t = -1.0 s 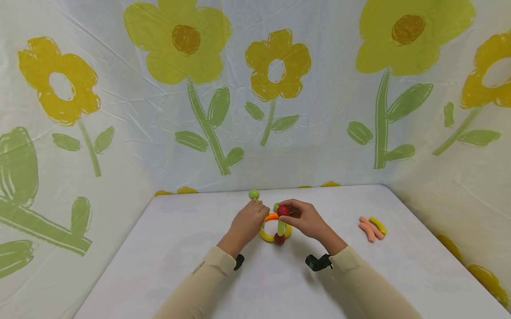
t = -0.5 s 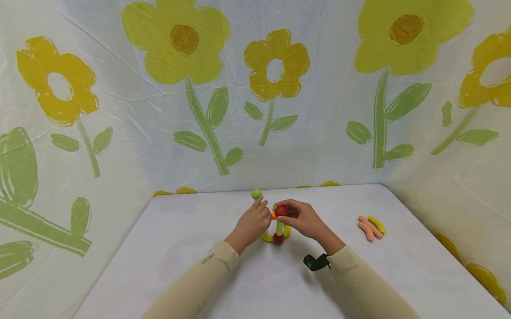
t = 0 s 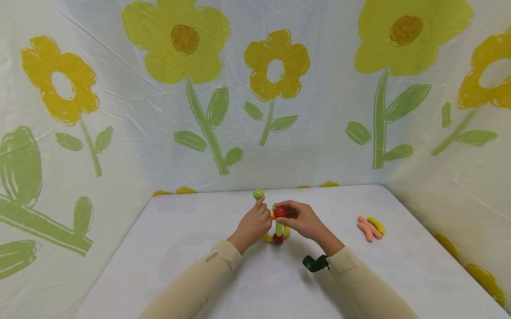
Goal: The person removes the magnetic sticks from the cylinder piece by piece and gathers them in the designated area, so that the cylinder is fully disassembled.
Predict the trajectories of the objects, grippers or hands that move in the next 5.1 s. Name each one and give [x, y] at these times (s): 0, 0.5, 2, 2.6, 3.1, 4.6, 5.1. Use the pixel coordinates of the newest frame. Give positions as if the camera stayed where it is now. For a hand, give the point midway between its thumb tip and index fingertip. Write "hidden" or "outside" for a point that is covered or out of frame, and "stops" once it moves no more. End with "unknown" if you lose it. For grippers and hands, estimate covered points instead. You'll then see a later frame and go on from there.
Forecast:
left hand: [266, 219] [264, 220] [266, 221] [253, 201] [258, 207] stops
right hand: [277, 214] [277, 214] [275, 212] [275, 211] [275, 212] [274, 213] [272, 200]

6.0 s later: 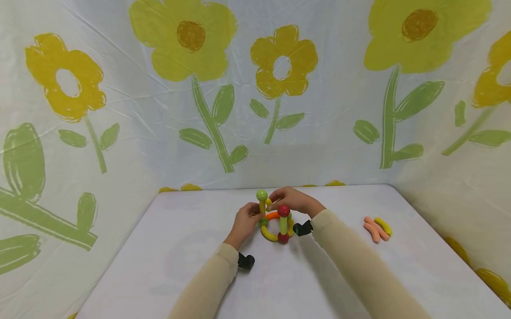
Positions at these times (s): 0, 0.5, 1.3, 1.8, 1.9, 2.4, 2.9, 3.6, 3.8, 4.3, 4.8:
curved yellow magnetic stick: [268, 202] [272, 196] [282, 189] [323, 205] [336, 212] [366, 234] stops
right hand: [270, 207] [272, 200] [280, 190] [322, 204] [334, 212] [366, 230] [341, 215] [266, 193] stops

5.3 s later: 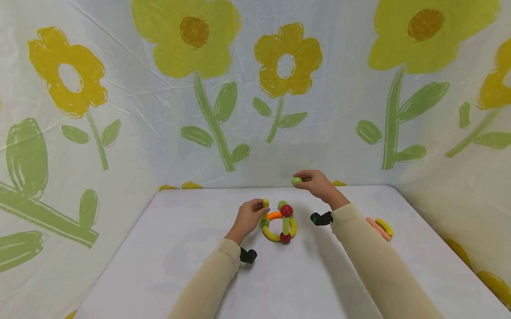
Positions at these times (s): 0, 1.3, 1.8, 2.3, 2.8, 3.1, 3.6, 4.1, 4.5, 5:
green magnetic ball: [297, 182] [320, 203] stops
red magnetic ball: [287, 211] [287, 211] [287, 211] [287, 211] [287, 210] [286, 210] [288, 209] [287, 211] [306, 181] [332, 201]
left hand: [269, 206] [268, 207] [268, 206] [268, 207] [268, 206] [269, 202] [290, 226] [291, 227] stops
right hand: [295, 182] [324, 200] [309, 191] [293, 203] [286, 211] [286, 211] [287, 212] [287, 212] [308, 181] [333, 200]

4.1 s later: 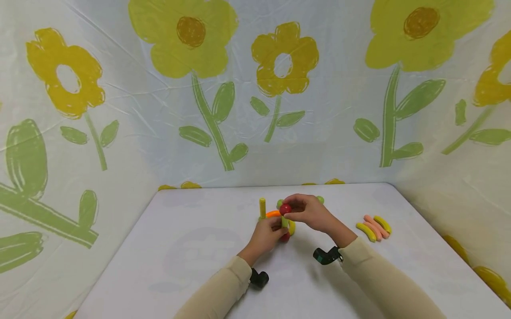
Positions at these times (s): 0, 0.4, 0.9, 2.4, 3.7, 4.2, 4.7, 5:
red magnetic ball: [285, 209] [304, 179] [330, 200] [334, 204] stops
straight light green magnetic stick: [285, 222] [286, 220] [286, 221] [285, 222] [350, 230] [357, 223] [365, 229] [365, 229]
left hand: [289, 225] [290, 226] [290, 228] [290, 235] stops
right hand: [285, 210] [305, 180] [332, 199] [283, 220] [346, 222] [361, 223] [326, 219] [299, 221]

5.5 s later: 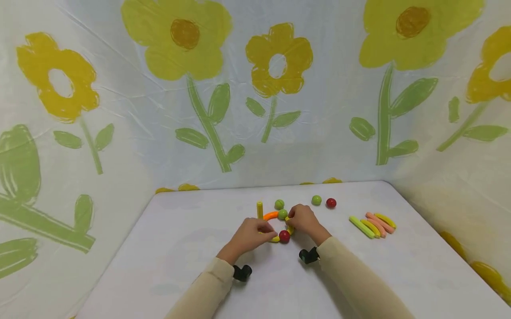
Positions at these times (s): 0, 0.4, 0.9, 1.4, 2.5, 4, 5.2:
straight yellow magnetic stick: [259, 211] [261, 225] [268, 230] [272, 225] [314, 208] hidden [360, 230]
green magnetic ball: hidden [262, 239] [270, 244] hidden [275, 233] stops
curved orange magnetic stick: [270, 215] [266, 222] [263, 225] hidden hidden hidden hidden
curved yellow magnetic stick: [274, 239] [275, 246] [284, 244] [285, 234] [287, 230] [287, 230] hidden
curved yellow magnetic stick: [290, 225] [286, 225] [280, 221] hidden [274, 214] stops
red magnetic ball: [284, 237] [289, 238] [291, 230] hidden [287, 217] stops
green magnetic ball: [283, 214] [274, 219] [267, 219] [263, 216] stops
left hand: [276, 236] [264, 233] [273, 242] [277, 238] stops
right hand: [289, 223] [283, 223] [277, 218] [273, 222] [313, 202] [339, 224] [282, 240]

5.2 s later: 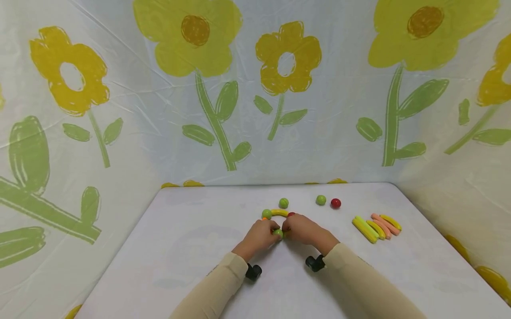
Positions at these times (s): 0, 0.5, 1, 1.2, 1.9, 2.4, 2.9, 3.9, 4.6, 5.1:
green magnetic ball: [278, 234] [274, 238] [273, 238] [272, 238] [269, 239] [264, 231] [266, 228] [272, 228] [255, 206] [265, 201]
curved orange magnetic stick: hidden [268, 221] [268, 221] [268, 221] [268, 222] [275, 222] [277, 224] [281, 228] [285, 229] [285, 228]
curved yellow magnetic stick: hidden [283, 240] [283, 240] [285, 242] [294, 241] [283, 252] [286, 258] [273, 264] stops
curved yellow magnetic stick: [279, 213] [285, 217] [286, 218] [286, 217] [288, 217] [299, 228] [303, 237] [302, 253] stops
red magnetic ball: [291, 214] hidden hidden hidden [300, 221] [300, 235] [300, 250] [291, 264] stops
green magnetic ball: [267, 214] [272, 217] [273, 217] [273, 216] [274, 217] [288, 222] [291, 228] [297, 239] stops
left hand: [281, 235] [279, 241] [278, 242] [276, 242] [272, 241] [268, 233] [271, 232] [275, 230] [258, 206] [267, 200]
right hand: [285, 238] [283, 244] [282, 246] [285, 246] [294, 247] [283, 255] [281, 227] [287, 233] stops

